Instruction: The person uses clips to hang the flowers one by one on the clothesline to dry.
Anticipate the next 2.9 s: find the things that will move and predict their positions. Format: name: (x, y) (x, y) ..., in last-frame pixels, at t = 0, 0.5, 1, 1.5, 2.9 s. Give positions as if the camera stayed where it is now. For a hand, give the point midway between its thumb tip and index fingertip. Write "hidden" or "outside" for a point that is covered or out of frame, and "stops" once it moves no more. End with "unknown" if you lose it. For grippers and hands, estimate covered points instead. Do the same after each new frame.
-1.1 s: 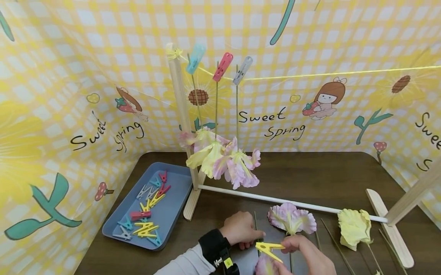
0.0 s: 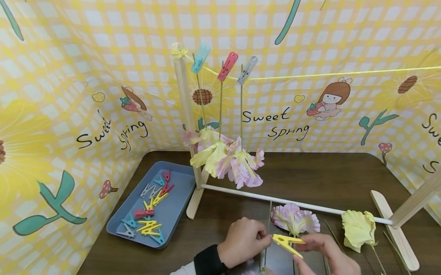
yellow clothespin: (287, 243) (325, 223) (343, 164) (302, 93) hidden
pink flower with stem: (265, 269) (272, 258) (279, 171) (271, 155) hidden
left hand: (259, 238) (267, 218) (269, 130) (261, 113) unknown
right hand: (289, 246) (333, 225) (352, 172) (305, 91) unknown

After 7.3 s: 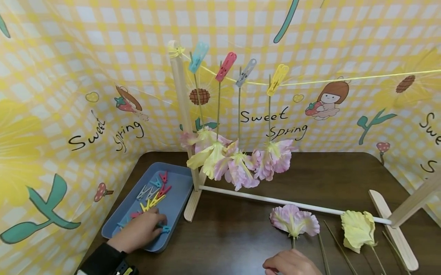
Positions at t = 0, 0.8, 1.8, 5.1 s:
teal clothespin: (163, 228) (163, 211) (249, 258) hidden
pink flower with stem: (294, 223) (294, 223) (294, 223) outside
left hand: (159, 229) (165, 215) (244, 255) (289, 250)
right hand: (257, 267) (257, 258) (246, 256) unknown

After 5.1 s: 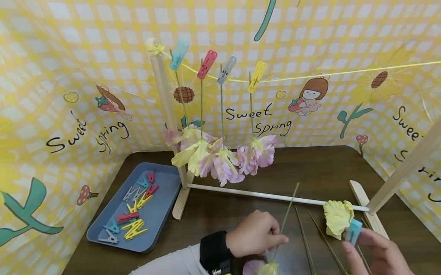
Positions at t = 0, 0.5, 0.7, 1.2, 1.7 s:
teal clothespin: hidden (352, 170) (336, 126) (308, 63) hidden
pink flower with stem: (267, 266) (285, 186) (278, 168) (273, 164) hidden
left hand: (273, 241) (283, 150) (272, 133) (268, 132) unknown

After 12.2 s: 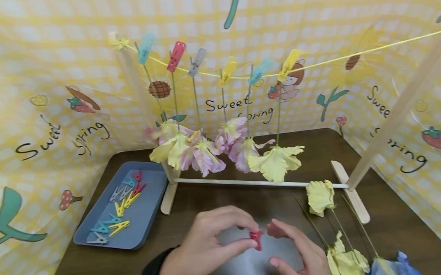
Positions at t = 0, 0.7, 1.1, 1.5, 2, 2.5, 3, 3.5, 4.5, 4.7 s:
red clothespin: (256, 239) (333, 239) (343, 243) (340, 242) (339, 239) (360, 236) (359, 234) (362, 227) (345, 84) (343, 52)
yellow flower with stem: (347, 260) (347, 260) (343, 264) (342, 264) (337, 262) (330, 266) (317, 257) (314, 238) (307, 156) (304, 153)
pale yellow flower with stem: (320, 196) (320, 196) (320, 196) (320, 196) (320, 196) (333, 200) (335, 202) (330, 205) stops
left hand: (247, 236) (303, 219) (307, 230) (308, 230) (305, 230) (311, 235) (306, 231) (301, 205) (295, 123) (293, 121)
right hand: (263, 238) (326, 239) (339, 245) (338, 245) (336, 244) (358, 237) (357, 236) (360, 226) (349, 84) (344, 48)

